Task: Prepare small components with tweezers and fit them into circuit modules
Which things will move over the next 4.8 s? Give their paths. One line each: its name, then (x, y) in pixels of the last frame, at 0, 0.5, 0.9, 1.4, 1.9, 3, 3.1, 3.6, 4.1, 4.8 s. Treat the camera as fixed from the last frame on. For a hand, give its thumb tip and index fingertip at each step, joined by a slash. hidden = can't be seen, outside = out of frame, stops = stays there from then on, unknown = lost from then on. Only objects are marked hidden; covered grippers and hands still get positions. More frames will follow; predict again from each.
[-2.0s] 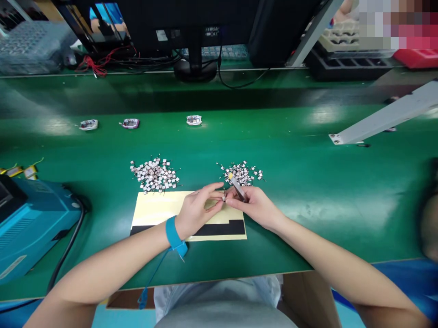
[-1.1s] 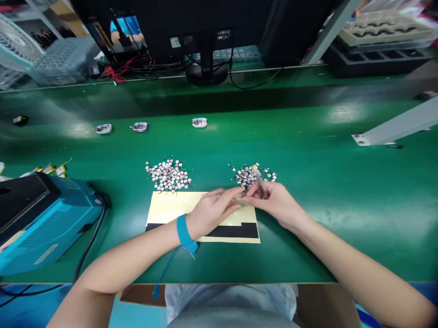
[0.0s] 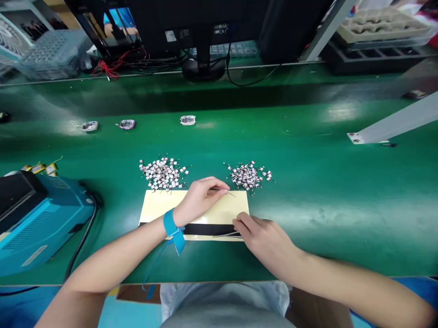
metal tweezers with yellow end: (228, 235) (244, 207) (251, 187) (248, 191) (257, 184) (234, 230) (233, 231) (236, 229) (241, 193) (242, 191)
small silver wired component: (227, 191) (228, 192) (232, 197) (233, 201) (234, 199) hidden hidden hidden hidden hidden
small silver wired component: hidden hidden hidden hidden hidden hidden hidden (227, 199) (228, 204) (229, 208)
left hand: (228, 192)/(230, 192) (230, 194)/(231, 190) (232, 201)/(233, 197) (232, 203)/(235, 201) (230, 203)/(234, 202) (196, 173)/(203, 171) (212, 181)/(218, 179) (231, 205)/(222, 199) (233, 210)/(225, 207) (235, 213)/(224, 209)
right hand: (248, 226)/(239, 229) (238, 212)/(237, 212) (237, 198)/(236, 198) (236, 201)/(235, 203) (236, 204)/(242, 204) (249, 228)/(243, 226) (253, 226)/(243, 227) (247, 225)/(244, 228) (230, 207)/(232, 210) (229, 207)/(232, 211)

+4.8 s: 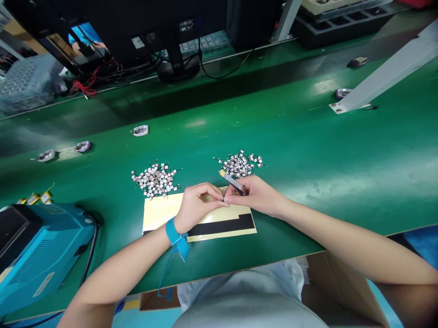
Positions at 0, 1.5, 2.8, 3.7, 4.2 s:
metal tweezers with yellow end: (233, 182) (250, 166) (234, 182) (235, 175) (239, 215)
left hand: (231, 205)/(220, 202) (172, 170)/(178, 165) (221, 196)/(220, 183) (225, 199)/(227, 189) (171, 171)/(170, 172)
right hand: (224, 200)/(227, 203) (241, 177)/(247, 177) (223, 195)/(225, 197) (220, 198)/(227, 192) (245, 217)/(242, 214)

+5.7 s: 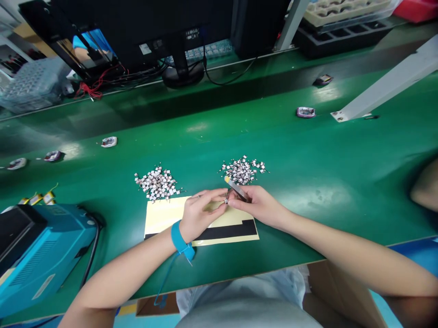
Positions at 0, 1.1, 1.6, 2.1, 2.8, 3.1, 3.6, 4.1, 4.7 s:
metal tweezers with yellow end: (237, 189) (241, 182) (241, 181) (244, 199) (235, 230) (234, 230) (240, 185) (238, 188) (248, 169)
small silver wired component: hidden hidden hidden hidden (221, 190) (220, 191) (227, 200) (226, 199) hidden
left hand: (226, 205)/(228, 192) (225, 204)/(223, 195) (228, 203)/(226, 198) (224, 168)/(224, 169) (223, 191)/(228, 189) (226, 195)/(220, 192) (226, 202)/(225, 192) (227, 203)/(226, 194) (225, 202)/(224, 199)
right hand: (228, 202)/(232, 206) (226, 200)/(231, 199) (227, 200)/(231, 198) (248, 202)/(250, 202) (255, 220)/(247, 225) (255, 219)/(249, 226) (229, 199)/(230, 203) (226, 202)/(228, 205) (239, 181)/(240, 180)

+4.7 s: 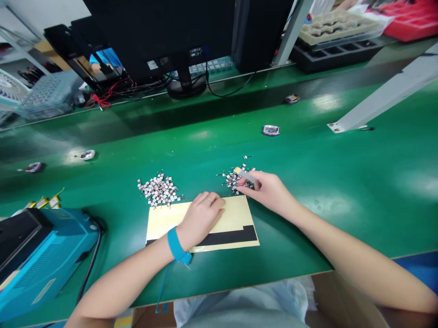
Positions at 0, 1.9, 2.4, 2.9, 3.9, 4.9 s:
metal tweezers with yellow end: (248, 178) hidden hidden (238, 224) (253, 234) (259, 198)

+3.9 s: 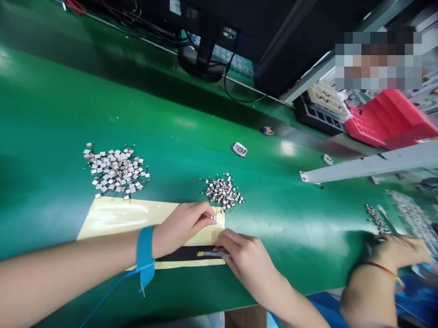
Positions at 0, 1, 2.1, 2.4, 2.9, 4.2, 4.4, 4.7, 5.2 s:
metal tweezers with yellow end: (214, 254) (238, 222) (260, 219) (219, 250) (218, 255) (239, 220) (233, 221) (237, 215) (235, 217)
small silver wired component: (213, 217) (219, 229) hidden hidden hidden hidden hidden hidden hidden
left hand: (215, 218)/(211, 220) (219, 232)/(217, 231) (166, 181)/(171, 181) (140, 161)/(141, 163) (203, 197)/(210, 194) (217, 231)/(218, 225) (215, 228)/(220, 223) (215, 226)/(220, 220) (214, 225)/(220, 218)
right hand: (225, 246)/(219, 249) (219, 231)/(223, 236) (236, 219)/(242, 223) (221, 254)/(218, 251) (222, 253)/(216, 245) (218, 232)/(222, 236) (215, 232)/(218, 233) (217, 225)/(220, 228) (217, 227)/(220, 230)

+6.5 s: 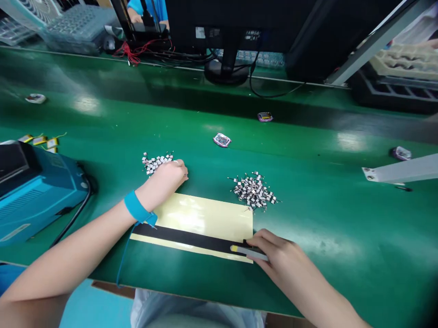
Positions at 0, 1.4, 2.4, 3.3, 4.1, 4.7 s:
metal tweezers with yellow end: (250, 253) (231, 254) (259, 215) (260, 213) (272, 204) (233, 254)
small silver wired component: hidden (233, 204) (238, 219) (238, 216) (247, 208) hidden
left hand: (186, 174)/(183, 177) (235, 208)/(238, 205) (238, 222)/(241, 215) (237, 220)/(236, 217) (220, 200)/(226, 200) (222, 196)/(229, 201)
right hand: (256, 252)/(246, 246) (264, 257)/(247, 255) (240, 222)/(242, 225) (240, 220)/(242, 226) (247, 212)/(253, 213) (266, 254)/(248, 246)

